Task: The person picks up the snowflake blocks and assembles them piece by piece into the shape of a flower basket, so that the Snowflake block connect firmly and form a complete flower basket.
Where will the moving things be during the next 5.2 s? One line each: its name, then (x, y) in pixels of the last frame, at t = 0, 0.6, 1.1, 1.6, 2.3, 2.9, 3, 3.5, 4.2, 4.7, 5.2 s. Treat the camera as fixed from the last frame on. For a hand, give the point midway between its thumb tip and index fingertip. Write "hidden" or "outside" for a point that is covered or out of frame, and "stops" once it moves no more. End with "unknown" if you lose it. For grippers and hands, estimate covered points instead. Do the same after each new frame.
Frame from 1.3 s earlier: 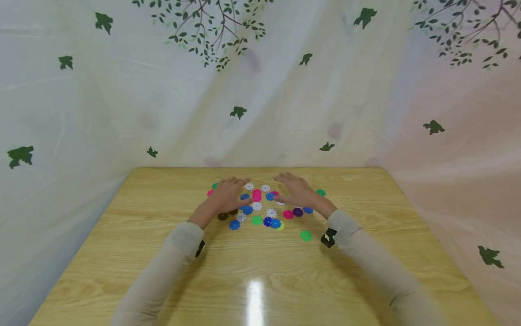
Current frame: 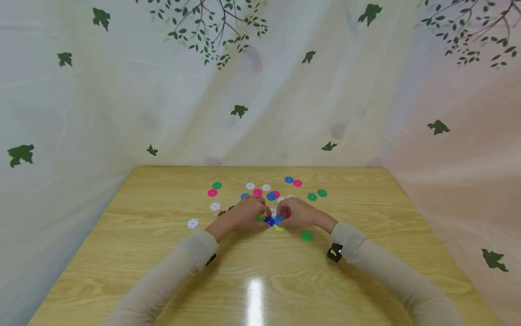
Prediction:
dark blue snowflake block: (269, 221) (267, 219) (266, 216) (263, 192) (261, 180) (262, 181) (262, 181) (262, 182) (252, 177) stops
light blue snowflake block: (278, 220) (277, 218) (276, 217) (275, 192) (269, 179) (268, 178) (268, 178) (268, 180) (261, 176) (260, 179) (259, 182)
yellow snowflake block: (279, 226) (279, 226) (279, 226) (279, 226) (279, 226) (279, 226) (279, 226) (279, 226) (279, 226) (278, 224) (278, 214)
left hand: (270, 223) (268, 221) (267, 218) (267, 193) (264, 176) (263, 179) (263, 179) (264, 180) (256, 173) stops
right hand: (280, 222) (279, 220) (277, 215) (277, 189) (270, 176) (269, 176) (270, 176) (268, 179) (274, 208) (278, 225) (277, 212)

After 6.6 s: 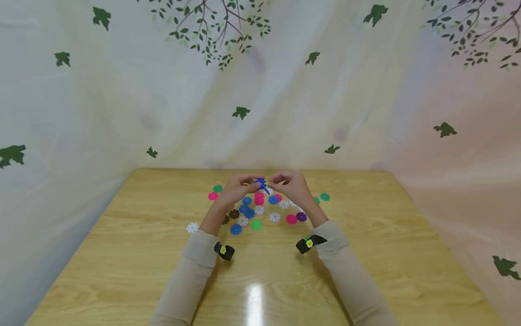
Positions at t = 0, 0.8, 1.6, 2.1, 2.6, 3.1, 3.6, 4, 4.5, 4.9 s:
dark blue snowflake block: (260, 183) (260, 184) (254, 184) (249, 177) (247, 177) (251, 180) (255, 183) (258, 184) (259, 182) (259, 178)
light blue snowflake block: (265, 190) (264, 191) (257, 191) (252, 185) (250, 184) (253, 187) (255, 191) (258, 192) (258, 191) (257, 187)
yellow snowflake block: (268, 185) (267, 184) (262, 186) (258, 181) (256, 181) (258, 185) (261, 189) (264, 190) (264, 189) (263, 185)
white snowflake block: (275, 216) (275, 216) (275, 216) (275, 216) (274, 215) (272, 199) (269, 183) (267, 184) (266, 182) (264, 179)
left hand: (263, 180) (262, 180) (257, 182) (252, 174) (250, 173) (251, 179) (255, 181) (259, 182) stops
right hand: (269, 183) (267, 183) (269, 198) (273, 213) (275, 216) (273, 197) (272, 181) (270, 182) stops

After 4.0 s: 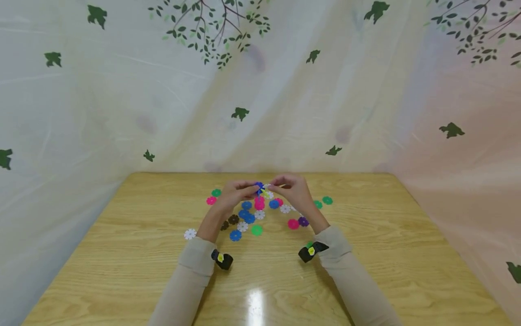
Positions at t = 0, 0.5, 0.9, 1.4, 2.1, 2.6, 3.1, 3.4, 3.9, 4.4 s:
dark blue snowflake block: (259, 187) (259, 186) (260, 181) (248, 174) (251, 178) (250, 180) (254, 183) (256, 183) (258, 182) (262, 174)
yellow snowflake block: (265, 194) (265, 193) (264, 188) (251, 183) (249, 187) (247, 189) (251, 192) (255, 193) (256, 192) (256, 182)
white snowflake block: (268, 187) (267, 185) (265, 182) (256, 180) (255, 186) (254, 188) (258, 190) (260, 190) (261, 189) (263, 183)
light green snowflake block: (257, 231) (257, 231) (257, 231) (257, 231) (258, 229) (265, 210) (267, 187) (265, 185) (265, 184) (267, 179)
left hand: (259, 185) (260, 184) (262, 183) (251, 176) (252, 179) (251, 179) (256, 182) (258, 183) (259, 183) (261, 175)
right hand: (271, 185) (269, 185) (268, 183) (260, 211) (260, 229) (267, 206) (270, 185) (269, 183) stops

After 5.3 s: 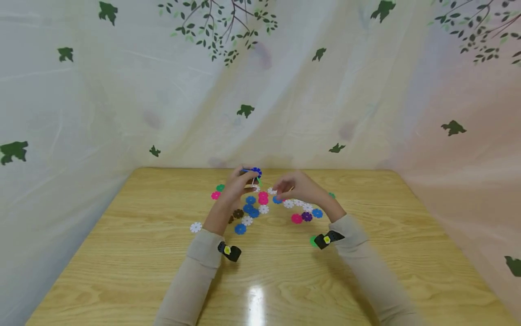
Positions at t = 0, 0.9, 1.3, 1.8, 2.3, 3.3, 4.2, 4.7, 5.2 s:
light green snowflake block: (314, 241) (310, 240) (301, 238) (295, 235) (275, 182) (266, 179) stops
right hand: (276, 195) (310, 241) (302, 239) (296, 233) (278, 181) (270, 180) stops

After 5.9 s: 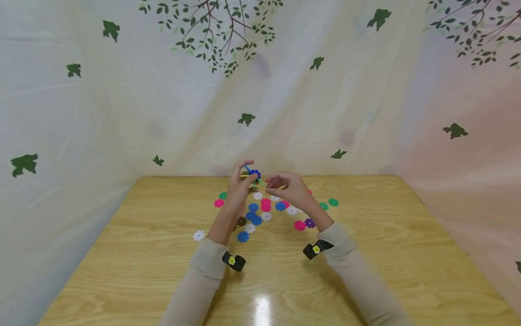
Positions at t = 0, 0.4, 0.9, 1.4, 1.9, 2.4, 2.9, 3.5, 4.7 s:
pink snowflake block: (300, 225) (300, 225) (300, 227) (296, 226) (276, 190) (267, 186) stops
right hand: (267, 187) (284, 210) (300, 226) (297, 225) (278, 190) (268, 186) stops

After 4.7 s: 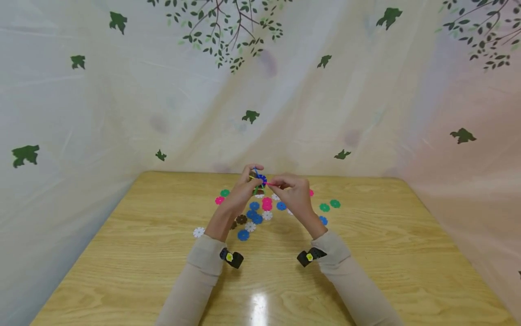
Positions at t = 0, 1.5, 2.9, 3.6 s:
pink snowflake block: (269, 183) (260, 185) (260, 190) (266, 191)
purple snowflake block: (312, 226) (312, 226) (300, 220) (272, 182)
right hand: (271, 185) (273, 196) (299, 217) (276, 179)

